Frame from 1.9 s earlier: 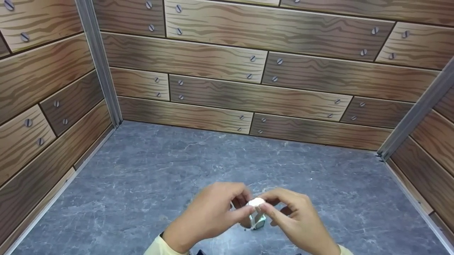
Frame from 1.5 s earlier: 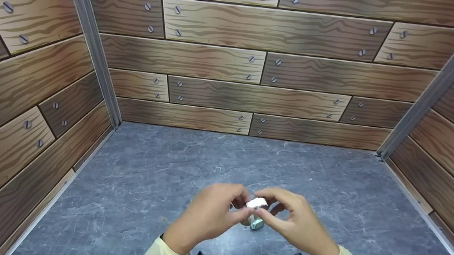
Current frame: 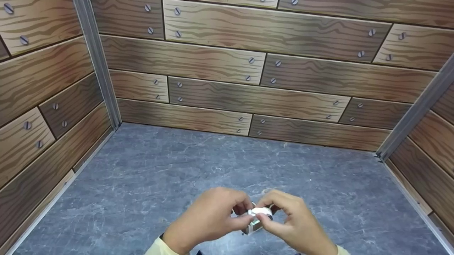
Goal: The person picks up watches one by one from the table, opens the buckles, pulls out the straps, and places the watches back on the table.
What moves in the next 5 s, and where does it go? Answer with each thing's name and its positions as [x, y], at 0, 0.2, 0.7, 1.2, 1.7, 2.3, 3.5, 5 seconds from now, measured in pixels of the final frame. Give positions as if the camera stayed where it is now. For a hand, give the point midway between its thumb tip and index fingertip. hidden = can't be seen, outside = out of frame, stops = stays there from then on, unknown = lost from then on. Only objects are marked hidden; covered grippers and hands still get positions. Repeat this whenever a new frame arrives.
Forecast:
white wristwatch: [254, 220] [254, 218] [253, 219] [252, 215] [256, 216] [257, 218] [246, 227] [248, 232]
right hand: [262, 213] [262, 210] [260, 213] [263, 209] [261, 211] [265, 205] [259, 215] [270, 221]

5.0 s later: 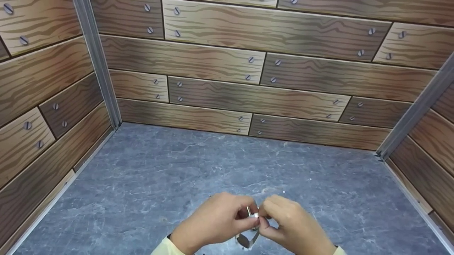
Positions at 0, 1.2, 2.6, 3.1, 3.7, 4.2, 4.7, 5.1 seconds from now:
right hand: [269, 220] [265, 224] [261, 227] [261, 219] [260, 224] [259, 224] [265, 205] [258, 217]

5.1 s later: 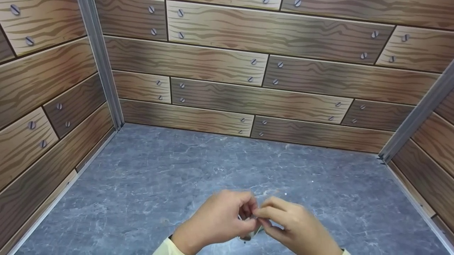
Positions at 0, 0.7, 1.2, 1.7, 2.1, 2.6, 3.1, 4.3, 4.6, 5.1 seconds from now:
white wristwatch: [249, 228] [253, 230] [256, 219] [257, 219] [257, 218] [253, 222] [251, 224] [257, 220] [256, 217] [261, 221]
left hand: [264, 219] [267, 219] [271, 208] [270, 212] [268, 216] [267, 220] [264, 222] [267, 211] [269, 207] [270, 213]
right hand: [261, 219] [263, 216] [270, 203] [270, 207] [265, 211] [263, 214] [266, 214] [266, 207] [267, 207] [268, 213]

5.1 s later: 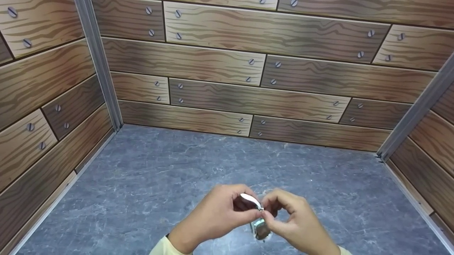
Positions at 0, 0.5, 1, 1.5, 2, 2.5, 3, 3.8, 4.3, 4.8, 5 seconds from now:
white wristwatch: [260, 220] [260, 218] [255, 209] [234, 221] [232, 217] [232, 218] [232, 217] [233, 225] [233, 225] hidden hidden
mint green wristwatch: [257, 223] [257, 223] [257, 223] [257, 223] [257, 223] [258, 218] [261, 218] [280, 206] [276, 214] [265, 218] hidden
left hand: [268, 211] [266, 208] [248, 193] [235, 209] [236, 200] [241, 197] [239, 200] [261, 194] [263, 203] [266, 211] [269, 211]
right hand: [266, 212] [265, 210] [269, 206] [254, 213] [266, 206] [269, 216] [272, 216] [276, 203] [267, 200] [267, 209] [267, 207]

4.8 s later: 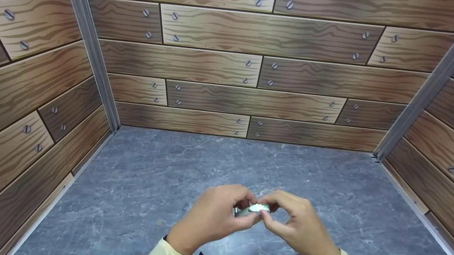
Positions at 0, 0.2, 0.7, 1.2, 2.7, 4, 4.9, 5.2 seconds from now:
mint green wristwatch: [251, 212] [248, 216] [252, 224] [252, 223] [254, 225] [252, 222] [239, 234] [238, 232]
left hand: [263, 212] [266, 211] [268, 214] [264, 217] [263, 221] [257, 225] stops
right hand: [264, 209] [263, 207] [267, 213] [266, 216] [267, 216] [264, 216] [257, 219] [256, 222]

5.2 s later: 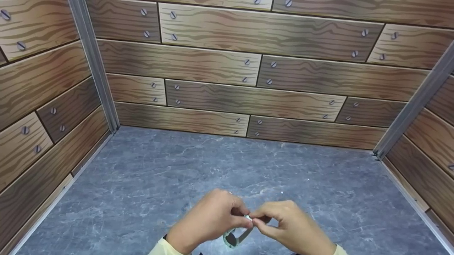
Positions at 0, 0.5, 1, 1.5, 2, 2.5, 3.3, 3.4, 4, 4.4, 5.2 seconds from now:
mint green wristwatch: [238, 232] [246, 231] [247, 227] [245, 228] [252, 225] [245, 233] [245, 232] [246, 231] [251, 221] [252, 214] [247, 219]
left hand: [259, 224] [263, 219] [262, 214] [263, 220] [266, 213] [262, 224] [263, 222] [264, 221] [263, 210] [262, 206] [260, 211]
right hand: [256, 221] [268, 220] [265, 211] [267, 220] [270, 210] [257, 222] [258, 221] [259, 218] [266, 200] [261, 207] [258, 209]

